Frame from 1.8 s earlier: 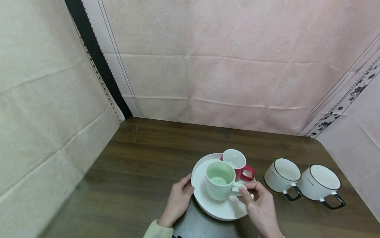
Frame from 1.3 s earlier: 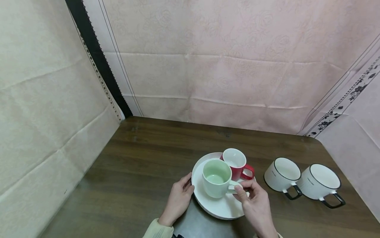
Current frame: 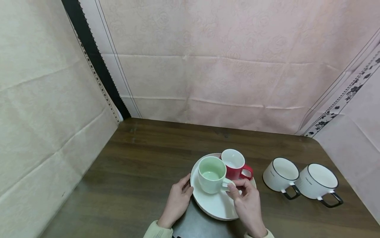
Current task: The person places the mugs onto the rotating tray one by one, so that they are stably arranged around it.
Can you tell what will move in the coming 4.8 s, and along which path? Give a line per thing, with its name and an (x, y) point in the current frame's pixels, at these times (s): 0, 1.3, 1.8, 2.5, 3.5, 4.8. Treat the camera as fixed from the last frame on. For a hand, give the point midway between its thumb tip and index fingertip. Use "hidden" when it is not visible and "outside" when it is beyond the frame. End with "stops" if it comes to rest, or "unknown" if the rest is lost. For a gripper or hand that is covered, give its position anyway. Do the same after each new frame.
light green mug: (212, 175) (209, 172) (209, 172) (208, 170) (207, 168) (207, 167)
right hand: (227, 184) (223, 183) (222, 183) (221, 182) (221, 179) (224, 174)

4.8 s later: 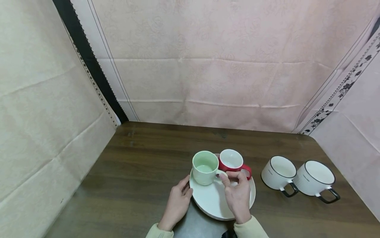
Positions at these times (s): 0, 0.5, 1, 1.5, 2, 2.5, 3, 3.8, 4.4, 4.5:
right hand: (223, 175) (224, 173) (224, 174) (224, 174) (224, 174) (248, 173) (294, 176) (298, 187) (293, 186) (293, 186)

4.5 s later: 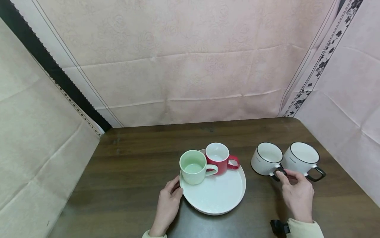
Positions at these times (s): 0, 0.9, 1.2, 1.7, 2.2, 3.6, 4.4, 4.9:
right hand: (281, 172) (286, 173) (287, 174) (290, 173) (292, 173) (291, 171) stops

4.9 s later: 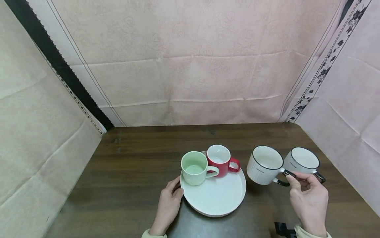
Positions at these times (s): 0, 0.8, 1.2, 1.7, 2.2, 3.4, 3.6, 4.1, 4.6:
white mug with black rim and handle: (265, 165) (263, 166) (262, 166) (261, 166) (258, 167) (254, 169) (253, 169) (249, 170) (246, 171)
right hand: (289, 174) (289, 174) (287, 174) (286, 174) (284, 173) (280, 174) (279, 174) (275, 174) (271, 173)

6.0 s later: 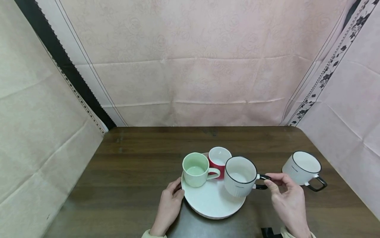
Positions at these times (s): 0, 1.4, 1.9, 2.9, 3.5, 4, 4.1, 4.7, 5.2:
white mug with black rim and handle: (240, 177) (233, 181) (232, 183) stops
right hand: (264, 177) (255, 179) (253, 180) (250, 177) (246, 170) (243, 171) stops

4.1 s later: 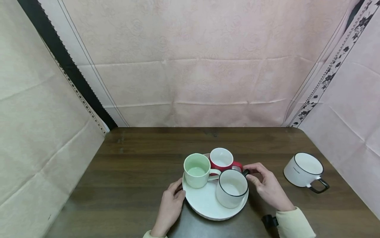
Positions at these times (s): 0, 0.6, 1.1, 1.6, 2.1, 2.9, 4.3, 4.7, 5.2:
right hand: (244, 172) (244, 171) (244, 169) (262, 167) (324, 175) (325, 183) stops

